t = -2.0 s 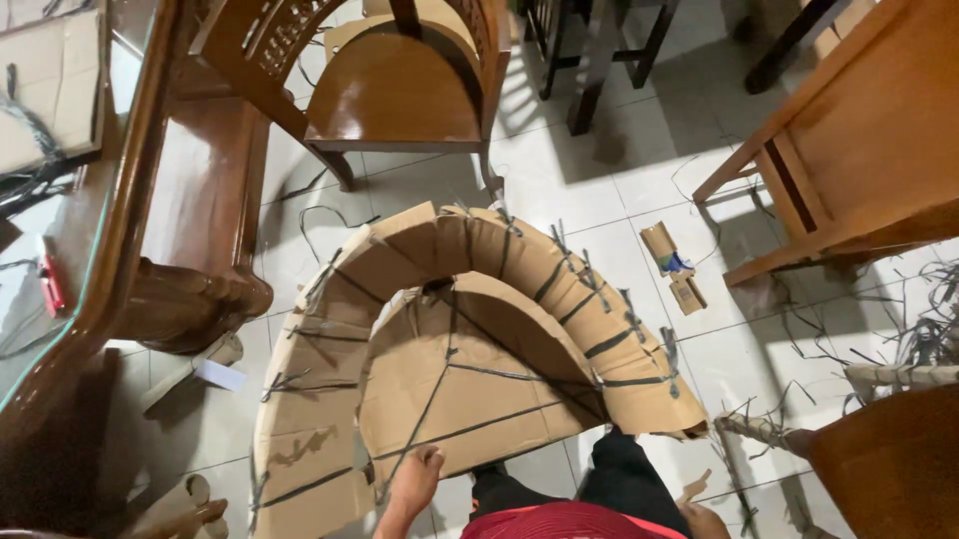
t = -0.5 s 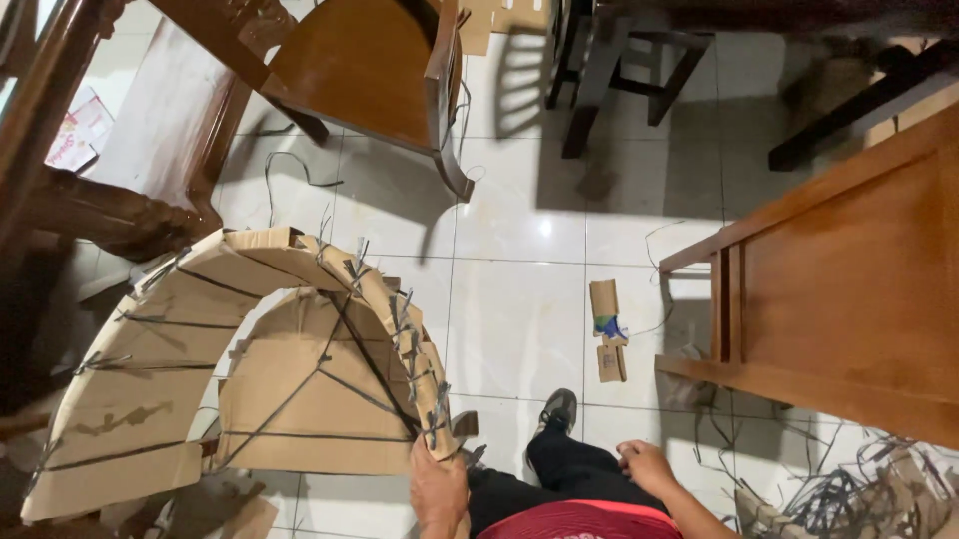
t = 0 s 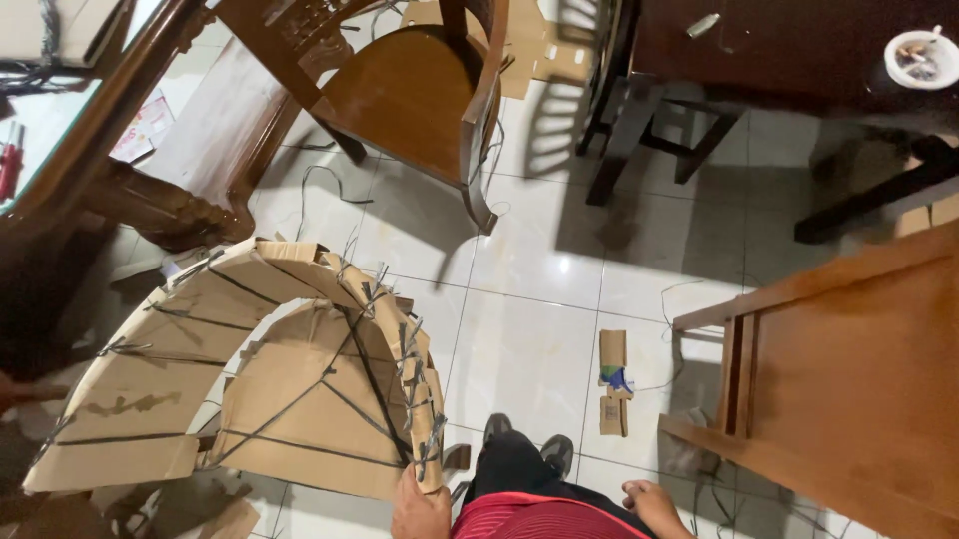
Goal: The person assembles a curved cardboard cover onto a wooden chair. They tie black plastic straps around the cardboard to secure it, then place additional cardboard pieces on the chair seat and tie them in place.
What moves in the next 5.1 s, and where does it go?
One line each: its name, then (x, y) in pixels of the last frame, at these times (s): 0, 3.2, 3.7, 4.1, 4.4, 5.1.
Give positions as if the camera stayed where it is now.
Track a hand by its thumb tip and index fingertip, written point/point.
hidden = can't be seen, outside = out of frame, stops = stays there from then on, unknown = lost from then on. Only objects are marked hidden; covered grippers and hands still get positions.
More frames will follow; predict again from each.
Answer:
curved-back wooden chair: (397, 87) (362, 46) (339, 15) outside outside outside
right hand: (630, 485)/(622, 489) (423, 73)/(437, 98) unknown

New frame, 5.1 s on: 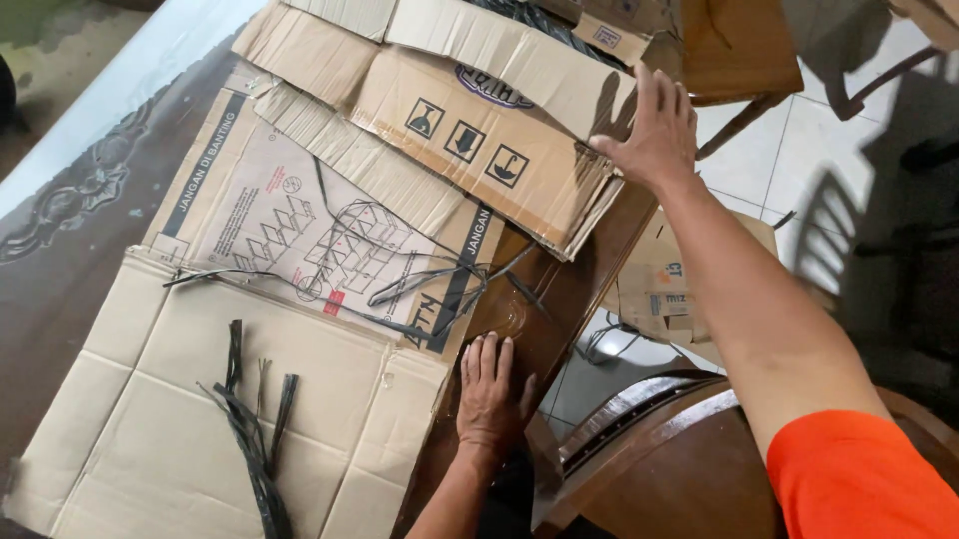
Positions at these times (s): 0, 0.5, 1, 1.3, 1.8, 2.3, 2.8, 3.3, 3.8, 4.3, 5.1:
large Milku cardboard sheet: (479, 120) (445, 129) (431, 164) (452, 200) (489, 495) outside outside outside outside outside outside
left hand: (531, 378)/(505, 340) (534, 371)/(506, 336) (535, 365)/(508, 330) (516, 366)/(500, 341) (355, 459)/(358, 419) outside/(502, 485) outside outside outside outside outside
right hand: (596, 144)/(640, 65) (556, 140)/(593, 48) (588, 177)/(593, 139) (595, 266)/(608, 178) outside outside outside outside outside outside outside

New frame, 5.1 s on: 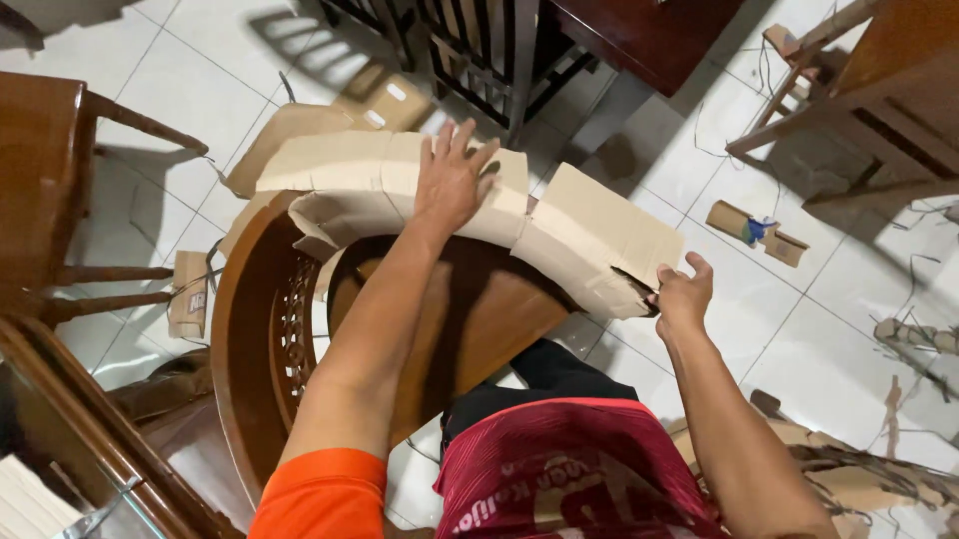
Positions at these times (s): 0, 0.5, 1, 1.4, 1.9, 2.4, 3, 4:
large Milku cardboard sheet: (487, 210) (460, 214) (457, 213) (457, 204) (459, 203) (468, 198) (479, 189) (525, 195)
left hand: (489, 183)/(496, 145) (496, 233)/(509, 192) (479, 394)/(469, 383) (459, 418)/(455, 412) (464, 427)/(459, 420) (463, 430)/(457, 425) (433, 440)/(429, 430) (448, 523)/(445, 514)
right hand: (664, 264)/(693, 258) (606, 296)/(626, 247) (610, 292)/(631, 260) (611, 290)/(626, 248) (619, 304)/(640, 266) (619, 300)/(645, 271) (627, 273)/(652, 250) (641, 263)/(666, 233)

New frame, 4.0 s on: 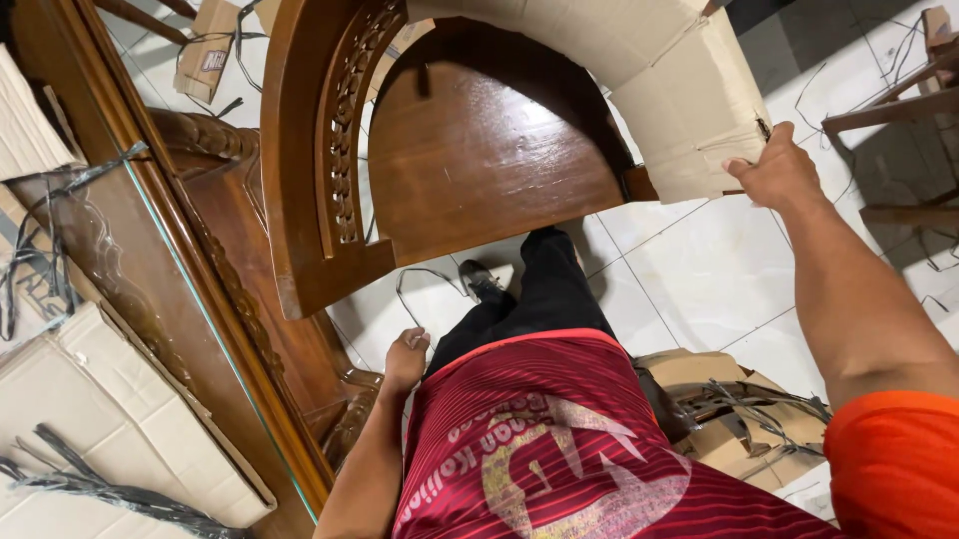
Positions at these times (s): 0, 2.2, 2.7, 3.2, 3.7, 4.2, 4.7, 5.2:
large Milku cardboard sheet: (644, 52) outside stops
folded cardboard strip with blue logo: hidden hidden hidden hidden outside (52, 21) (90, 8) hidden
left hand: (425, 340)/(422, 335) (428, 437)/(436, 443) (390, 388)/(393, 377) (211, 256)/(209, 249) (234, 255)/(231, 259) (250, 262)/(239, 267) (243, 256)/(237, 262) (250, 263)/(247, 268)
right hand: (732, 164)/(771, 144) (662, 186)/(711, 151) (571, 302)/(578, 291) (493, 241)/(493, 226) (203, 77)/(184, 3) (95, 20)/outside outside unknown

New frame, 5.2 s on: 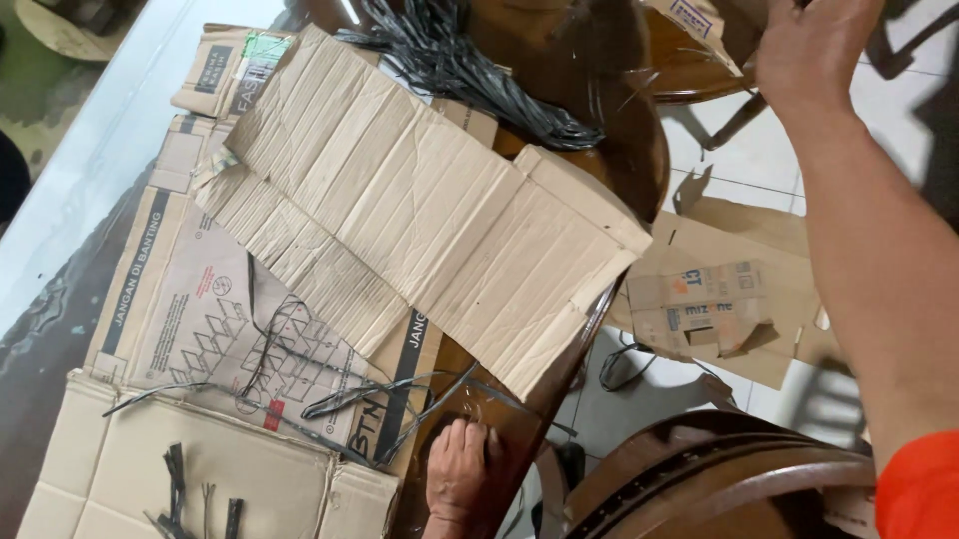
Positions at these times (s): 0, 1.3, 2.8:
folded cardboard strip with blue logo: hidden outside (678, 368)
red-and-white printed cardboard piece: hidden outside (712, 417)
left hand: (491, 432)/(485, 436) (556, 426)/(551, 411) outside

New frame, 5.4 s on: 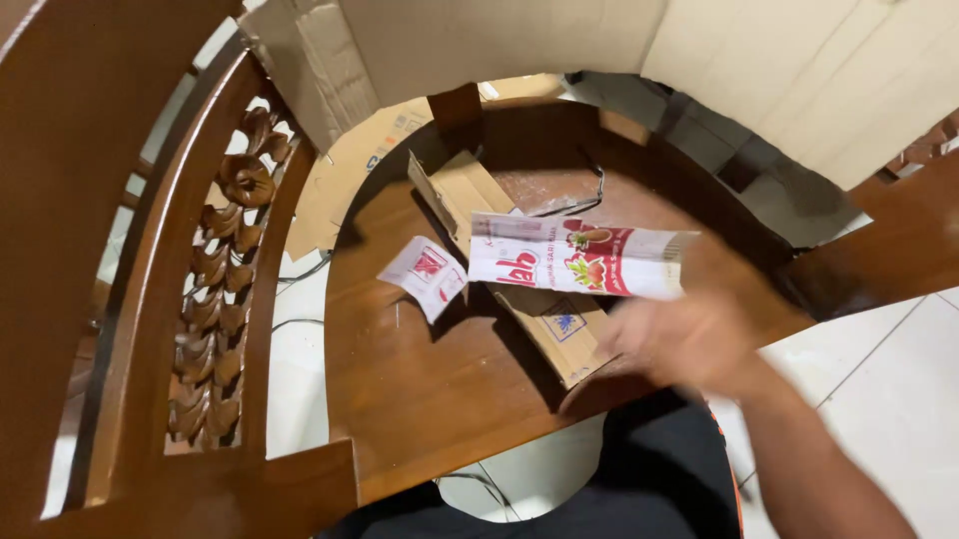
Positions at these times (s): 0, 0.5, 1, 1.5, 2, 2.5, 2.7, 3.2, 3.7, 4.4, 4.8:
red-and-white printed cardboard piece: (577, 258) (577, 258) (577, 258) (579, 229) (626, 279) (526, 379) (281, 438) (273, 374) (224, 392) (161, 439) (147, 447)
short black plastic strap: (584, 198) (553, 209) (839, 228) (689, 260) (729, 263) (569, 339) (477, 383) outside (439, 390) (430, 318) (414, 323)
right hand: (622, 323)/(609, 319) (604, 186)/(600, 182) (903, 272)/outside (660, 302)/(665, 294) (818, 348)/(797, 348) (636, 398)/(604, 305) outside/(365, 491) outside/(204, 528) (401, 435)/(430, 424) (411, 274)/(414, 303) (442, 292)/(427, 278)

